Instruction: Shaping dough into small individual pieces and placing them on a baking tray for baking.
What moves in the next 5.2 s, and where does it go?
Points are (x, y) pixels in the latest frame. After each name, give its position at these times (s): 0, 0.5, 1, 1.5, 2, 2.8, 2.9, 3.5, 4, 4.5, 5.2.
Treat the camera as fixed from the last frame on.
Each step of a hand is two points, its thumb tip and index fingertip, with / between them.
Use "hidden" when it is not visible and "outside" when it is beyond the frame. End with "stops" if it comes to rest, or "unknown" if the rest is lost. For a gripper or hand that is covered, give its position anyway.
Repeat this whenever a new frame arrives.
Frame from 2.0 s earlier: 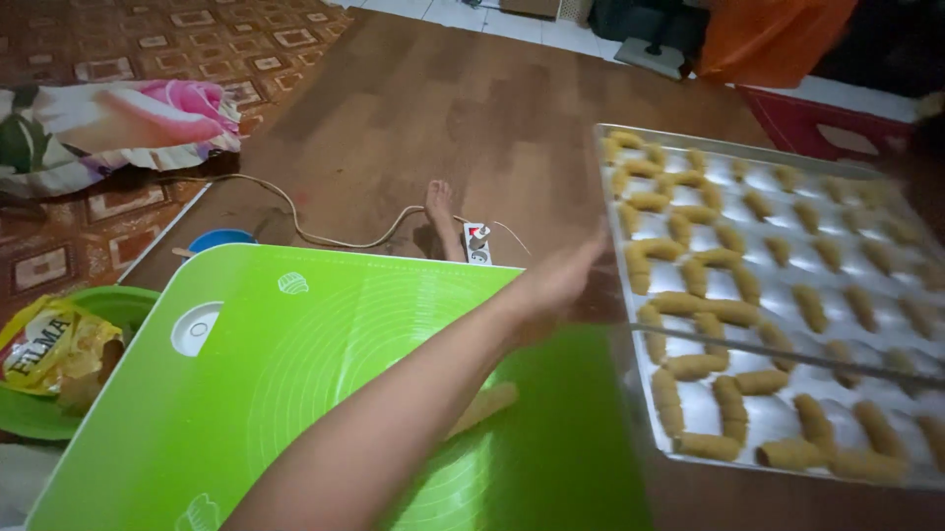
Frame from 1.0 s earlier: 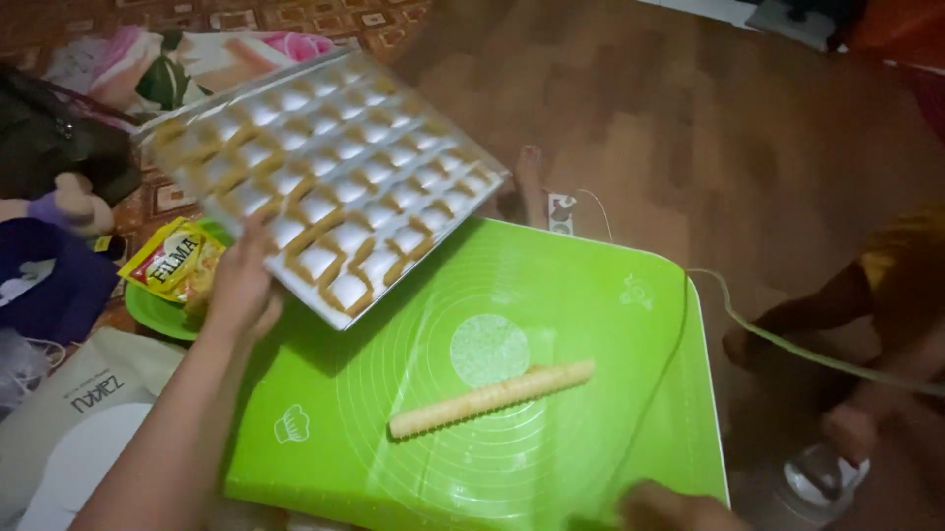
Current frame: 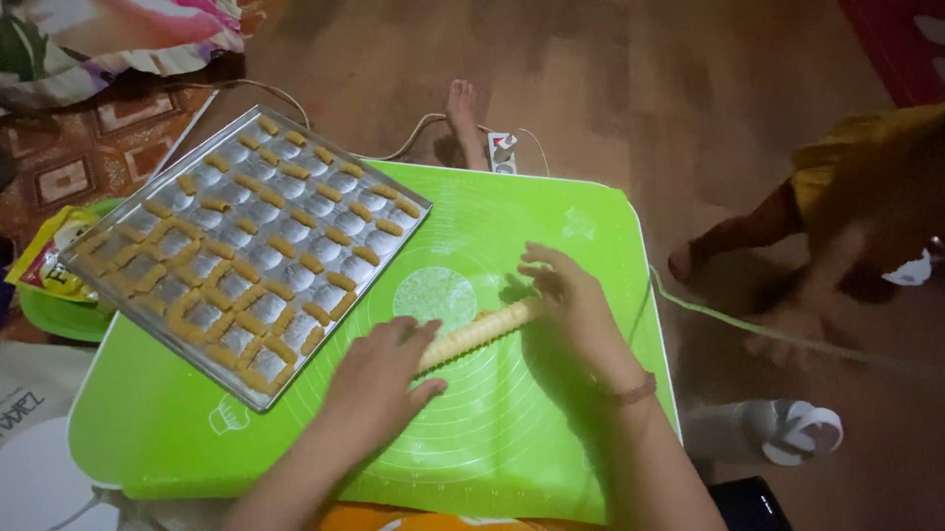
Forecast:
ridged cream rolling pin: (461, 339) (454, 291) (445, 297) (471, 308) (491, 314) (426, 298) (423, 296) (423, 292) (421, 296) (422, 295) (412, 295)
small piece of yellow dough: (489, 314) (490, 253) (486, 262) (512, 279) hidden hidden hidden hidden hidden hidden hidden
left hand: (430, 377)/(428, 325) (445, 285)/(462, 295) (445, 290)/(462, 306) (470, 319)/(475, 318) (497, 337)/(482, 330) (452, 293)/(444, 295) (449, 290)/(441, 292) (450, 300)/(440, 287) (450, 300)/(439, 289) stops
right hand: (538, 301)/(521, 259) (510, 306)/(493, 289) (479, 356)/(466, 354) (520, 281)/(509, 269) (520, 285)/(512, 274) (512, 285)/(495, 284) (501, 301)/(490, 294) (517, 308)/(497, 296) (534, 293)/(523, 258) (519, 322)/(499, 268) (474, 307)/(503, 262)

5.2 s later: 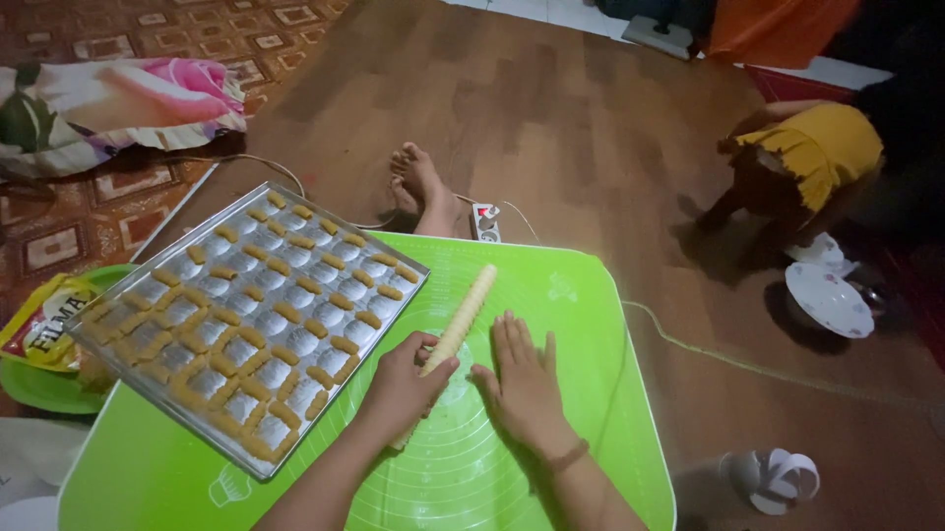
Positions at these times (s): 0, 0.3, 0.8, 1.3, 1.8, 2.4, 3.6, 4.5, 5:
right hand: (473, 365)/(498, 321) (482, 368)/(521, 324) (516, 358)/(531, 320) (501, 352)/(541, 302) (550, 341)/(534, 322) (482, 360)/(508, 321) (464, 327)/(502, 298) (472, 324)/(506, 305) (466, 321)/(507, 296)

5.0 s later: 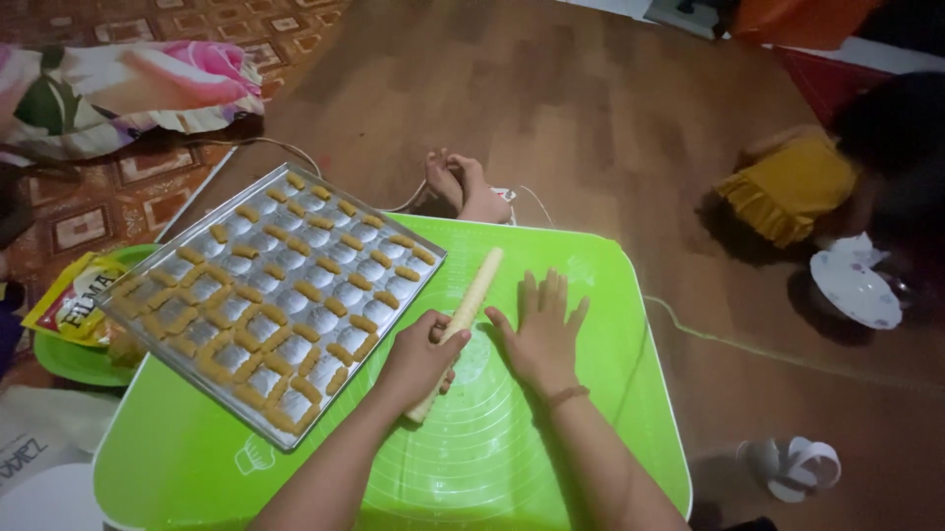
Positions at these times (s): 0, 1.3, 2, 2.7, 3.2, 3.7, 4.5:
ridged cream rolling pin: (455, 333) (521, 420) (481, 380) (471, 362) stops
left hand: (467, 334)/(453, 330) (513, 440)/(515, 410) (473, 358)/(465, 349) (473, 355)/(460, 352) stops
right hand: (484, 299)/(524, 276) (570, 411)/(567, 377) (544, 304)/(524, 277) (541, 377)/(526, 349) (534, 379)/(526, 376) (527, 377)/(519, 363) (543, 386)/(530, 383)

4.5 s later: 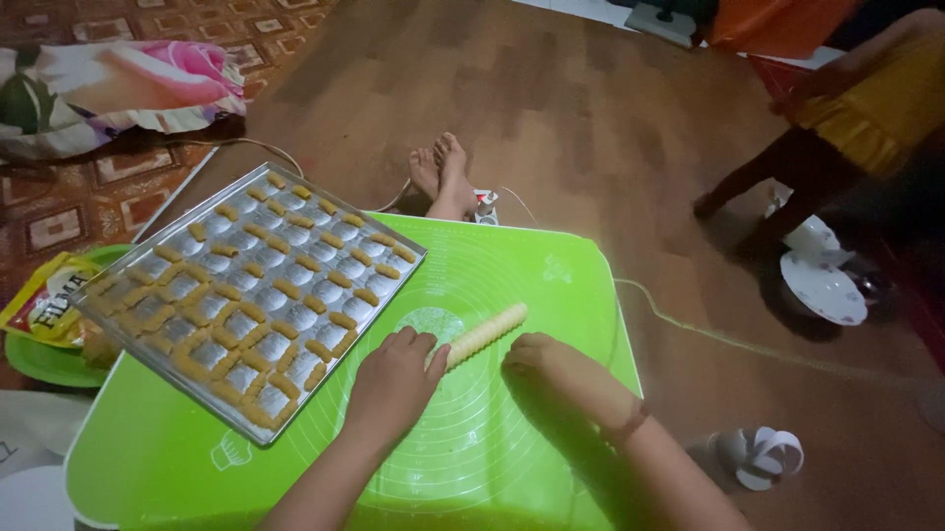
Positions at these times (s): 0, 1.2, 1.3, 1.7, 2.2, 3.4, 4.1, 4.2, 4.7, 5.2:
ridged cream rolling pin: (446, 355) (445, 356) (445, 357) (445, 357) (376, 393) stops
small piece of yellow dough: hidden hidden hidden hidden (527, 313) (509, 308) (499, 303) (497, 302) (495, 299) (503, 306)
left hand: (445, 349)/(433, 353) (446, 350)/(433, 351) (446, 350)/(434, 350) (445, 349)/(432, 349) (488, 325)/(482, 308) (506, 315)/(502, 303) (499, 310)/(496, 297) (496, 307)/(493, 295) (493, 307)/(490, 295) (511, 318)/(505, 301)
right hand: (518, 381)/(505, 379) (521, 365)/(505, 368) (519, 362)/(501, 366) (522, 370)/(510, 377) (530, 313)/(535, 295) (508, 325)/(520, 293) (532, 338)/(530, 302) (547, 356)/(542, 318) (525, 321)/(534, 300) (509, 312)/(512, 293)

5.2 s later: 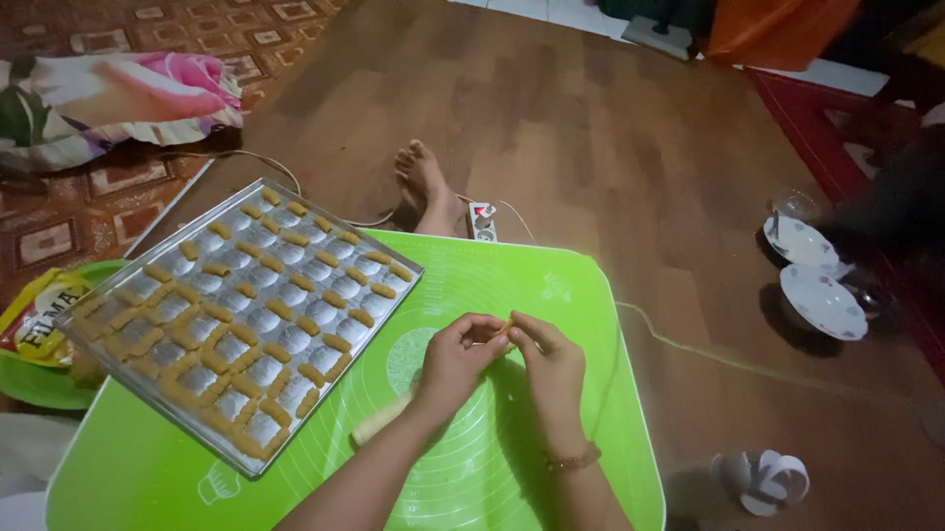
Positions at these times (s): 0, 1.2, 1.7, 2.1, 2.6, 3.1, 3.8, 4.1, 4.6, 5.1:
left hand: (511, 341)/(505, 323) (505, 332)/(502, 327) (501, 330)/(501, 334) (502, 331)/(501, 330) (507, 354)/(503, 326) (505, 349)/(501, 326) (498, 332)/(491, 320) (492, 329)/(489, 320) (479, 313)/(496, 320) (496, 322)/(499, 313)
right hand: (509, 334)/(512, 315) (490, 334)/(487, 323) (494, 333)/(491, 328) (485, 343)/(497, 325) (497, 345)/(511, 320) (502, 355)/(513, 314) (490, 342)/(491, 324) (486, 344)/(487, 320) (499, 341)/(543, 296) (495, 343)/(533, 301)

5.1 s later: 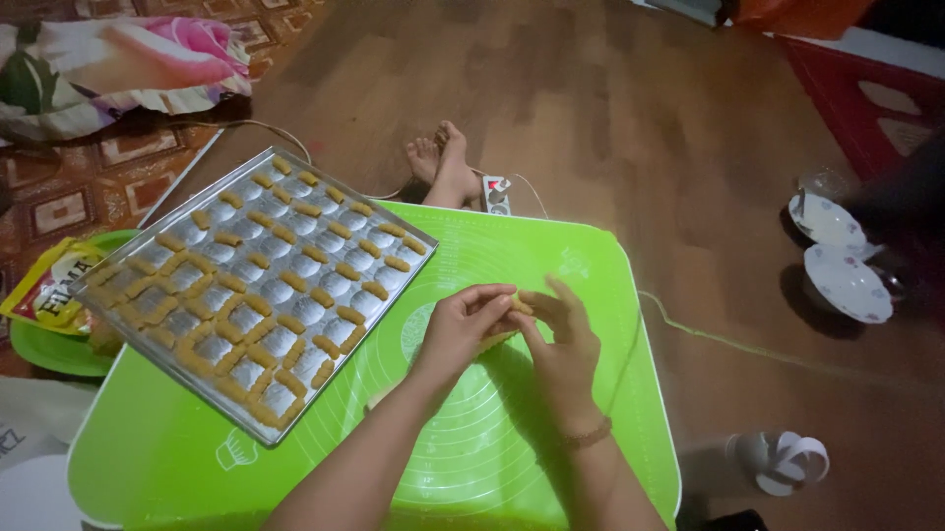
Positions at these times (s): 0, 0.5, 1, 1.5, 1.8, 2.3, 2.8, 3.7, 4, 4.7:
ridged cream rolling pin: (384, 395) (384, 395) (384, 395) (384, 395) (384, 395) (384, 395) (384, 395) (384, 395) (449, 359) (451, 425)
small piece of yellow dough: (520, 304) hidden hidden hidden hidden hidden hidden hidden (516, 386) (516, 386)
left hand: (514, 297)/(517, 289) (491, 282)/(503, 263) (504, 332)/(494, 270) (568, 393)/(544, 288) (583, 377)/(549, 291) (549, 364)/(599, 309) (614, 374)/(611, 318) (611, 333)/(593, 265) (475, 344)/(482, 304) (491, 409)/(503, 378)
right hand: (512, 319)/(553, 277) (504, 331)/(515, 288) (604, 464)/(570, 321) outside/(560, 458) (567, 470)/(578, 382) (648, 357)/(636, 320) (644, 384)/(630, 354) (644, 392)/(633, 358) (638, 380)/(621, 358) (524, 405)/(513, 364)

